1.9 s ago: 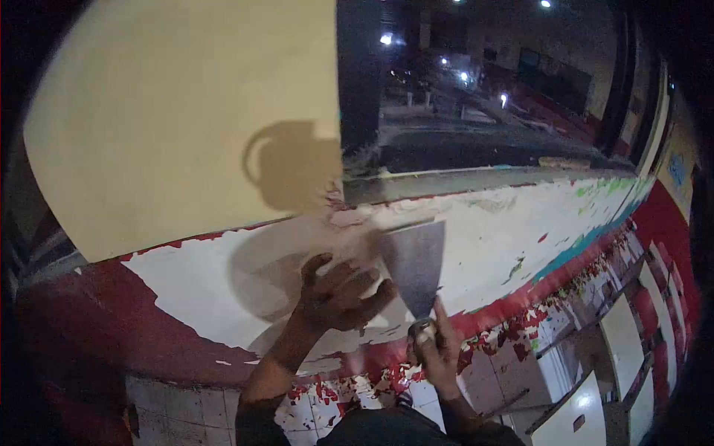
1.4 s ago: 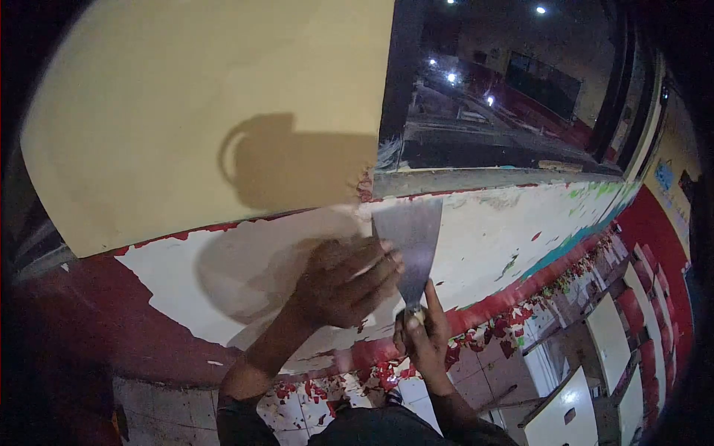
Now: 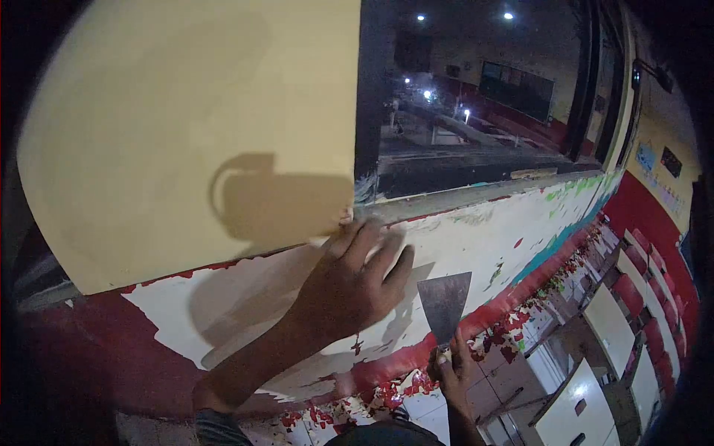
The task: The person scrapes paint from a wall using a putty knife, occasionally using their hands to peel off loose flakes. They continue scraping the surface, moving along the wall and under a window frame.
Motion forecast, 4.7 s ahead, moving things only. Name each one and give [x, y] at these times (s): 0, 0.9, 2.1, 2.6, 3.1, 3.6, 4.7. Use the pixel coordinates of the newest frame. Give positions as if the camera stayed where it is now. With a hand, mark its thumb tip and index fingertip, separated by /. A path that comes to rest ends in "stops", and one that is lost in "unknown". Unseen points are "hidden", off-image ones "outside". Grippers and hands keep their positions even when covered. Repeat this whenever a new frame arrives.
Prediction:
metal putty knife: [444, 318] [436, 273] [445, 258] [447, 258] [435, 268] [434, 268] [429, 268]
left hand: [389, 277]/[397, 244] [382, 242]/[398, 221] [398, 232]/[403, 215] [398, 232]/[398, 215] [384, 239]/[399, 220] [390, 239]/[400, 219] [383, 236]/[398, 218]
right hand: [441, 356]/[455, 326] [440, 317]/[446, 285] [455, 306]/[457, 275] [454, 304]/[460, 272] [442, 315]/[448, 283] [439, 314]/[445, 282] [437, 323]/[445, 289]

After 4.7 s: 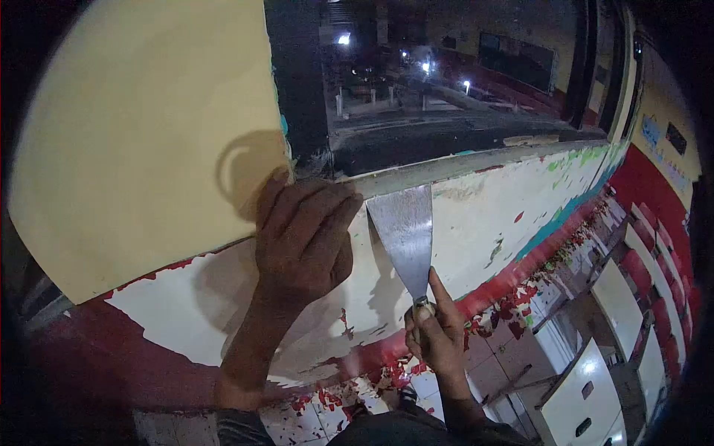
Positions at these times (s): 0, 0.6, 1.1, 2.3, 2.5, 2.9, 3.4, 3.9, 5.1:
metal putty knife: [409, 251] [411, 264] [412, 259] [444, 271] [445, 268] [440, 268] [516, 264] [538, 207] [527, 227]
left hand: [336, 222]/[351, 200] [334, 222]/[349, 201] [334, 224]/[350, 201] [372, 202]/[373, 190] [379, 193]/[376, 182] [399, 206]/[404, 180] [477, 225]/[491, 183] [535, 205]/[541, 196] [533, 188]/[537, 174]
right hand: [419, 314]/[429, 274] [420, 312]/[428, 274] [420, 312]/[431, 273] [450, 324]/[460, 287] [452, 323]/[460, 286] [449, 317]/[457, 283] [515, 303]/[521, 280] [547, 236]/[542, 218] [534, 251]/[530, 238]

